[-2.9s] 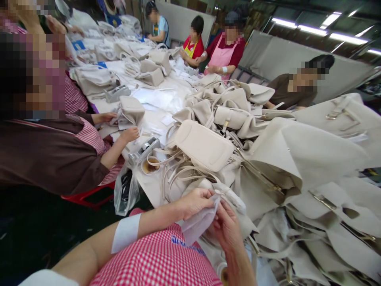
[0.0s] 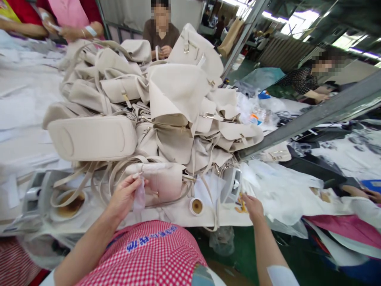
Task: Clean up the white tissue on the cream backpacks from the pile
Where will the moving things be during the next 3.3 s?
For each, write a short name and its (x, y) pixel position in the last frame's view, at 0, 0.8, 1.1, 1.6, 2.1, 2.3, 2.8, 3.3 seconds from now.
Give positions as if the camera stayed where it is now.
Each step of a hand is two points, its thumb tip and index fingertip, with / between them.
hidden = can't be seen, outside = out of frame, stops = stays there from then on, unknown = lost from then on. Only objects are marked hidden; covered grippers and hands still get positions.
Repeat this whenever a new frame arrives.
cream backpack: (158, 183) (158, 183) (145, 198) (146, 202) (148, 204) (149, 202) (148, 200) (147, 198)
white tissue sheet: (139, 195) (139, 192) (134, 186) (128, 183) (128, 185) (126, 183) (128, 195) (129, 194)
left hand: (144, 180)/(142, 178) (142, 178)/(141, 180) (139, 182)/(139, 186) (131, 187)/(135, 186) (130, 191)/(134, 184) (130, 190)/(138, 182) (131, 187)/(131, 185) (130, 186)/(123, 191)

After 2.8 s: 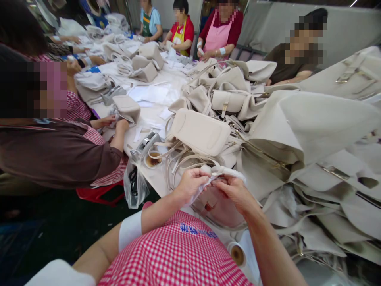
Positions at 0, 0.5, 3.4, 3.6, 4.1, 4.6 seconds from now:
cream backpack: (219, 200) (216, 197) (280, 12) (257, 56) stops
left hand: (213, 180)/(212, 178) (211, 178)/(201, 176) (159, 152)/(161, 152) (176, 159)/(179, 160) (189, 168)/(192, 169) (182, 164)/(183, 167)
right hand: (212, 182)/(211, 180) (209, 177)/(213, 173) (330, 2)/(313, 34) (284, 73)/(275, 78) (214, 140)/(215, 129) (277, 146)/(285, 127)

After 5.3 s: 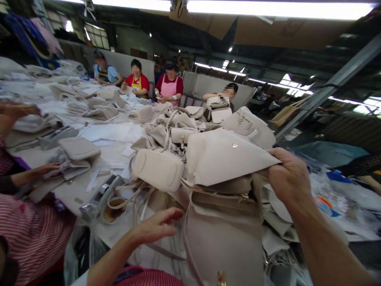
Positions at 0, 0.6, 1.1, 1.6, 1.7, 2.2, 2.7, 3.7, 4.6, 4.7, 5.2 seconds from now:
cream backpack: (226, 203) (214, 236) (181, 226) (209, 253) (208, 246) (192, 242) (188, 231) hidden (196, 234) (195, 234) (186, 227)
short cream strap with buckle: hidden hidden hidden hidden hidden hidden hidden (306, 256) (331, 262) (319, 256) (200, 242)
left hand: (178, 236)/(186, 222) (182, 226)/(183, 220) unknown
right hand: (270, 170)/(256, 158) (275, 190)/(274, 170) (186, 282)/(180, 251) (225, 244)/(219, 250) (230, 232)/(216, 239) (208, 246)/(200, 239) (198, 254)/(194, 257) (306, 259)/(300, 256) (319, 253)/(309, 249) (308, 251)/(296, 244) (198, 203)/(197, 202)

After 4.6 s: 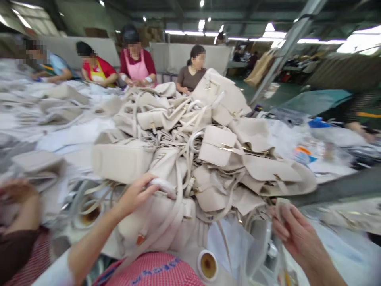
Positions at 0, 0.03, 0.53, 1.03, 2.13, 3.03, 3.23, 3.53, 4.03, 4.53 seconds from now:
cream backpack: (156, 222) (155, 222) (149, 217) (153, 213) (153, 217) stops
short cream strap with buckle: (281, 213) (269, 211) (146, 235) (142, 234) (136, 218) (138, 219) (138, 218) (138, 218) (142, 219) (142, 217)
left hand: (155, 187)/(158, 185) (155, 187)/(158, 185) (149, 184)/(151, 184) (144, 235)/(151, 231) (132, 224)/(132, 226) (139, 230)/(139, 223) (140, 231)/(139, 222) (139, 230)/(136, 224) (136, 232)/(137, 224) (137, 224)/(139, 228)
right hand: (270, 207)/(265, 204) (258, 210)/(252, 204) (141, 194)/(148, 191) (140, 218)/(141, 217) (136, 228)/(135, 229) (137, 229)/(142, 217) (139, 230)/(143, 215) (136, 232)/(141, 216) (142, 231)/(147, 217) (136, 229)/(143, 228)

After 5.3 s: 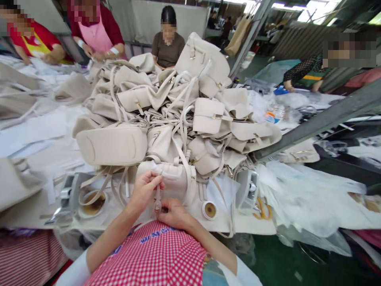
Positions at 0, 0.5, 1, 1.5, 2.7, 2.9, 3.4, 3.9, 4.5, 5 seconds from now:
short cream strap with buckle: (158, 199) (154, 187) (157, 189) (153, 193) (148, 210) (147, 211) (146, 204) (137, 214) hidden hidden
white tissue sheet: (223, 195) (223, 195) (224, 192) (221, 201) (132, 221) (133, 218) (130, 217) (130, 218) (134, 220) (152, 207)
left hand: (165, 176)/(160, 180) (161, 178)/(159, 179) (160, 175)/(159, 176) (160, 195)/(160, 191) (148, 201)/(141, 187) (145, 203)/(137, 190) (143, 217)/(144, 202) (140, 217)/(144, 208) (140, 222)/(140, 200) (160, 190)/(159, 195)
right hand: (157, 217)/(156, 219) (230, 186)/(228, 189) (232, 184)/(231, 187) (231, 196)/(233, 191) (146, 201)/(152, 190) (144, 200)/(151, 190) (152, 189)/(156, 186) (142, 200)/(152, 182) (143, 195)/(153, 174) (160, 195)/(169, 175)

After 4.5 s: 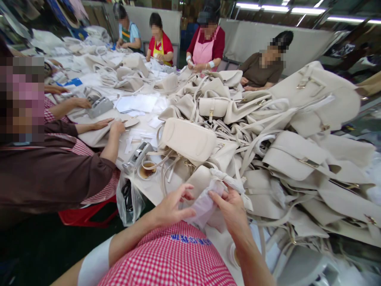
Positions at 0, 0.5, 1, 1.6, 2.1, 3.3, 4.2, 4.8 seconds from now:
white tissue sheet: (204, 207) (217, 206) (223, 208) (218, 208) (206, 203) (207, 194) (203, 205) (201, 202)
left hand: (194, 209)/(197, 191) (220, 196)/(215, 199) (224, 191)/(228, 187) (222, 188)/(222, 182) (214, 189)/(210, 187) (206, 188)/(211, 189) (220, 195)/(213, 190) (220, 192)/(211, 190)
right hand: (208, 190)/(215, 177) (223, 201)/(229, 187) (227, 218)/(223, 209) (221, 227)/(214, 209) (205, 222)/(195, 208) (211, 188)/(211, 195) (234, 207)/(224, 199) unknown

